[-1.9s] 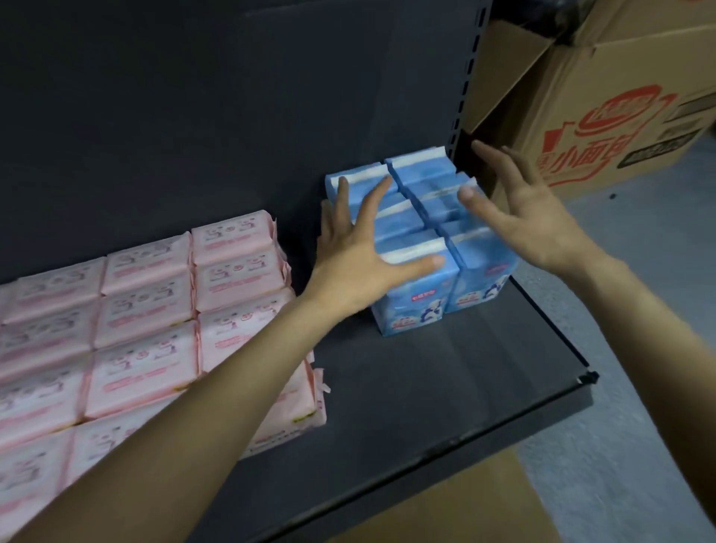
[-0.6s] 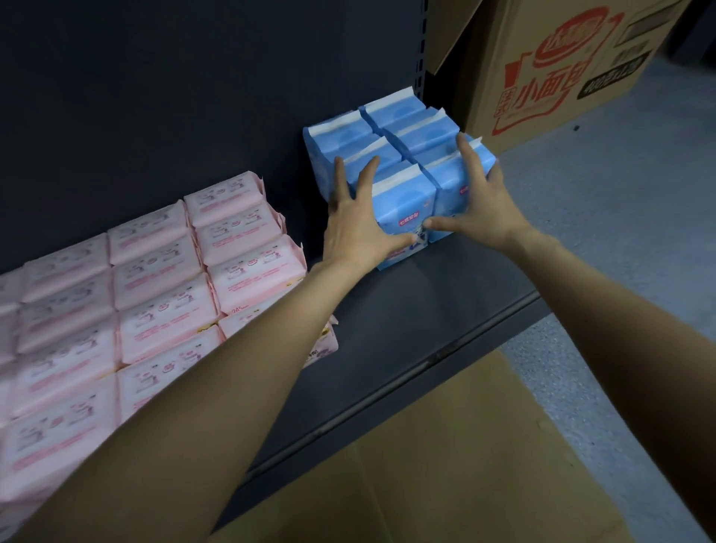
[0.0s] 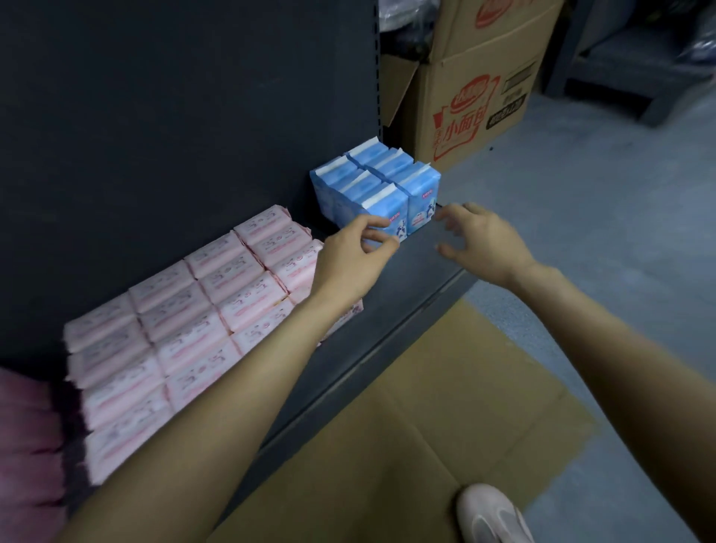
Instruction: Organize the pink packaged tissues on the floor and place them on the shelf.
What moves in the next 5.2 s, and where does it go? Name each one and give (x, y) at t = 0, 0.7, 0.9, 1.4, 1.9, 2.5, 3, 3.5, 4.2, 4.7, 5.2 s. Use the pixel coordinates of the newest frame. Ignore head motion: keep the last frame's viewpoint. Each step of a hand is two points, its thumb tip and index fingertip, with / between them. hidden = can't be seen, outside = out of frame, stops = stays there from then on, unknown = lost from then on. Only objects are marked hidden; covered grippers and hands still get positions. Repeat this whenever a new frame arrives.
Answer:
left hand: (393, 237)/(392, 224) (364, 299)/(369, 282) unknown
right hand: (437, 245)/(437, 214) (540, 286)/(520, 254) (687, 80)/(573, 94) unknown

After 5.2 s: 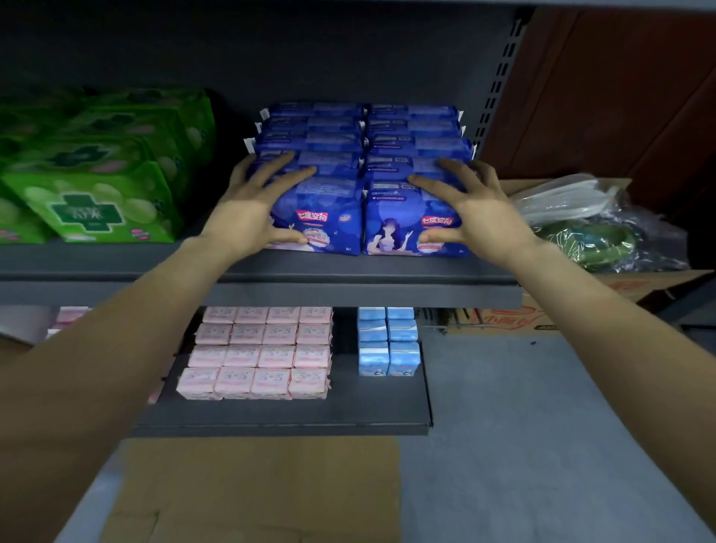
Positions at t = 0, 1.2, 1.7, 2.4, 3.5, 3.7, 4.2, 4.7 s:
row of dark blue packs: (310, 190) (190, 168) stops
row of dark blue packs: (414, 193) (302, 145) stops
row of green packs: (101, 181) (101, 181) (96, 172) (121, 178) (110, 175) (126, 174) (137, 172) (119, 178)
row of green packs: (13, 190) (13, 190) (25, 179) outside outside outside outside outside
left hand: (302, 242)/(304, 166) outside (8, 216)/outside (44, 208)/(42, 153) (34, 173)/(43, 122) (53, 190)/(59, 124) (67, 208)/(67, 133) (52, 210)/(41, 145)
right hand: (421, 239)/(417, 177) (78, 219)/(66, 150) (89, 194)/(83, 145) (67, 125)/(117, 114) (90, 130)/(134, 109) (109, 116)/(138, 89) (93, 119)/(125, 104) (54, 134)/(80, 110)

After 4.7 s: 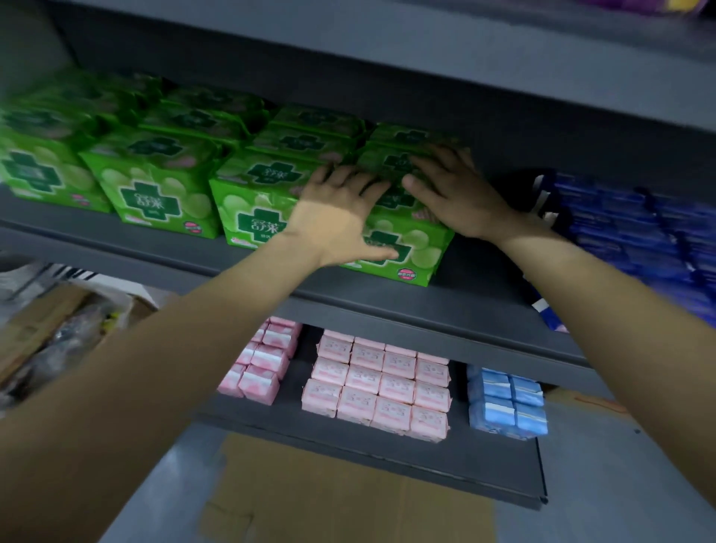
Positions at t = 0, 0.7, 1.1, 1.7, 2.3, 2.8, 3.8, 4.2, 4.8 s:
row of green packs: (268, 193) (293, 199) (293, 199) (293, 199) (293, 199) (293, 199) (293, 199) (293, 199) (296, 194)
row of green packs: (157, 170) (157, 170) (157, 170) (155, 160) (154, 164) (159, 161) (198, 174) (192, 171) (187, 170)
row of green packs: (47, 146) (47, 146) (50, 143) (89, 152) (88, 154) (123, 158) (63, 138) (59, 135) (47, 133)
left hand: (396, 251)/(380, 183) outside (9, 165)/outside outside (19, 96)/(38, 82) (69, 101)/(96, 82) (82, 204)/(108, 125) (89, 195)/(116, 124) (125, 191)/(150, 147)
right hand: (406, 178)/(410, 154) (62, 208)/(65, 155) (59, 199)/(53, 141) (46, 155)/(80, 136) (32, 145)/(75, 128) (18, 122)/(97, 120) (159, 236)/(164, 152) (162, 217)/(166, 140) (247, 227)/(247, 166)

